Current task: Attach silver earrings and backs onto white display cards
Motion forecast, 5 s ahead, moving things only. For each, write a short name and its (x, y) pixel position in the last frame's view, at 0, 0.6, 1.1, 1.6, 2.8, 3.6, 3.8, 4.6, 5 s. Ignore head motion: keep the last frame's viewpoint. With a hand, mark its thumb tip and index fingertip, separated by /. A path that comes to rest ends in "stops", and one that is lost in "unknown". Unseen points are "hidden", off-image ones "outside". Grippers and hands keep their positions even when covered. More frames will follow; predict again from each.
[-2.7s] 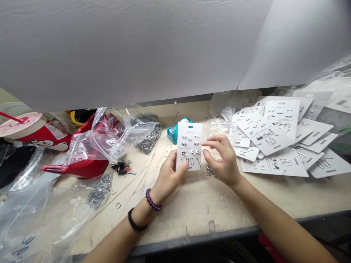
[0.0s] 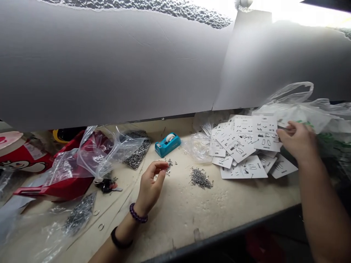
white earring display card: (235, 142) (234, 144) (211, 168) (185, 174) (192, 173) (195, 162) (176, 187) (177, 182) (177, 182)
white earring display card: (264, 132) (264, 132) (264, 132) (259, 141) (204, 133) (195, 136) stops
left hand: (165, 169)/(167, 166) (167, 172)/(171, 169) (176, 179)/(180, 170) (177, 174)/(177, 167) (181, 194)/(189, 193) (163, 166)/(167, 162) (155, 144)/(159, 144) (155, 148)/(148, 153) (153, 154)/(149, 159)
right hand: (279, 128)/(278, 123) (244, 140)/(244, 138) (207, 173)/(204, 173) (245, 143)/(260, 132) (201, 132)/(202, 121) (204, 157)/(199, 159) (187, 173)/(182, 170) (174, 148)/(164, 133) (173, 148)/(166, 134)

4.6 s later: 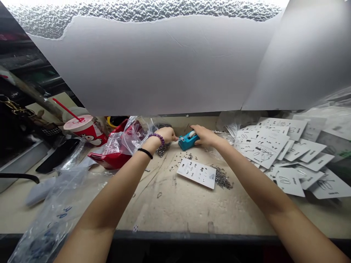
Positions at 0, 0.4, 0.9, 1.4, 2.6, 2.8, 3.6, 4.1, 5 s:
white earring display card: (196, 172) (196, 172) (196, 172) (196, 171) (197, 147) (196, 148) (196, 149) (194, 150) (193, 151)
teal tape dispenser: (188, 140) (188, 139) (192, 134) stops
left hand: (179, 140)/(172, 143) (176, 144)/(173, 148) (191, 151)/(192, 155) (203, 193)/(202, 198) (211, 164)/(210, 160) (210, 163)/(209, 159) (201, 157)/(203, 158) (201, 159)/(202, 163) (201, 159)/(201, 161)
right hand: (196, 143)/(188, 127) (195, 142)/(190, 128) (192, 149)/(192, 151) (211, 165)/(211, 164) (208, 156)/(208, 159) (207, 157)/(207, 160) (207, 158)/(207, 150) (203, 162)/(202, 155) (200, 166)/(200, 158)

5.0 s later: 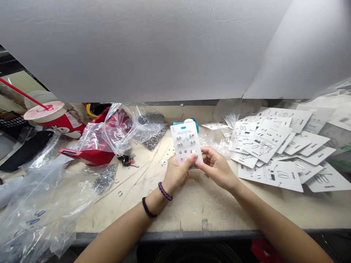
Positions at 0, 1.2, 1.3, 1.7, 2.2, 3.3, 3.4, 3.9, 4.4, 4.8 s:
white earring display card: (186, 145) (191, 159) (191, 159) (191, 159) (191, 159) (191, 159) (191, 159) (192, 160) (194, 162) (196, 162)
left hand: (196, 155)/(195, 157) (174, 119)/(176, 119) (178, 121)/(177, 123) (175, 124)/(170, 124) (169, 127)/(166, 126) (192, 137)/(204, 134) (192, 137)/(205, 134) (185, 140)/(184, 140) (186, 143)/(187, 144) (190, 148)/(189, 142)
right hand: (195, 162)/(194, 153) (191, 132)/(185, 115) (191, 132)/(185, 116) (192, 132)/(187, 117) (192, 133)/(187, 119) (201, 140)/(198, 138) (201, 139)/(199, 140) (199, 152)/(198, 156) stops

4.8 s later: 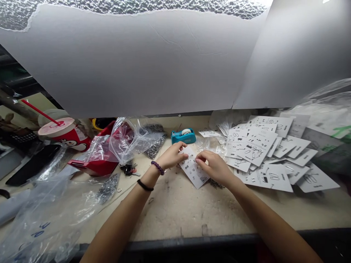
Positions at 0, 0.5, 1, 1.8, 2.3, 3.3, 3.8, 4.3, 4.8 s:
white earring display card: (194, 168) (190, 165) (190, 168) (189, 166) (189, 166) (187, 166) (186, 168) (186, 168) (192, 169)
left hand: (188, 155)/(188, 150) (180, 159)/(184, 161) (186, 166)/(187, 160) (186, 165)/(187, 163) (183, 165)/(187, 160) (183, 165)/(183, 167) (183, 168)/(182, 170) stops
right hand: (197, 159)/(197, 163) (194, 164)/(193, 166) (193, 166)/(192, 169) (192, 168)/(190, 169) (192, 167)/(190, 169) (191, 169)/(190, 170) (190, 169)/(190, 173) (189, 170)/(191, 175) (189, 168)/(192, 161)

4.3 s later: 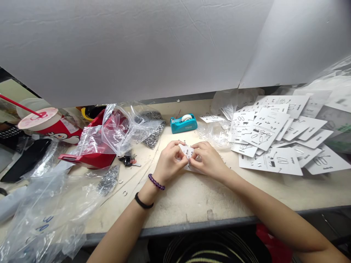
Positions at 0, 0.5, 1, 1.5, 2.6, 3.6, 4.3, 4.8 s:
white earring display card: (188, 156) (194, 157) (192, 155) (191, 157) (190, 157) (189, 156) (188, 145) (195, 136)
left hand: (185, 156)/(182, 160) (186, 156)/(184, 160) (192, 155)/(184, 145) (189, 153)/(185, 155) (189, 154)/(187, 155) (186, 152)/(186, 154) (175, 140)/(178, 143) (170, 138)/(180, 140)
right hand: (191, 159)/(193, 163) (191, 156)/(194, 149) (192, 154)/(194, 153) (189, 155)/(192, 154) (189, 157)/(192, 153) (191, 156)/(195, 158) (190, 160)/(189, 154) (207, 142)/(204, 137)

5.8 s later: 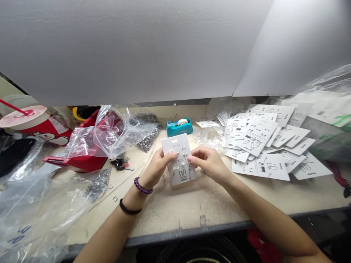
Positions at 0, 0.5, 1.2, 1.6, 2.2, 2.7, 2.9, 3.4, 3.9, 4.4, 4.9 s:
white earring display card: (179, 159) (293, 128) hidden hidden hidden hidden hidden hidden hidden hidden hidden
white earring display card: (208, 123) (208, 123) (208, 123) (208, 123) (201, 122) (193, 109) (192, 114) stops
white earring display card: (257, 136) (257, 136) (257, 136) (257, 136) (257, 136) (257, 136) (257, 136) (257, 136) (257, 138) (221, 147) (137, 120)
left hand: (178, 151)/(181, 146) (181, 152)/(182, 147) (180, 152)/(183, 151) (183, 155)/(187, 155) (182, 155)/(187, 156) (184, 157)/(189, 158) (184, 157)/(188, 158) (184, 157)/(189, 159) (185, 159)/(189, 160) (192, 163)/(203, 164) (144, 131)/(147, 122)
right hand: (187, 159)/(188, 159) (313, 124)/(330, 112) (274, 130)/(302, 118) (272, 142)/(299, 128) (197, 130)/(198, 118) (195, 115)/(195, 108) (208, 121)/(206, 110) (250, 151)/(246, 140) (249, 160)/(241, 146) (237, 164)/(229, 162) (196, 145)/(193, 133)

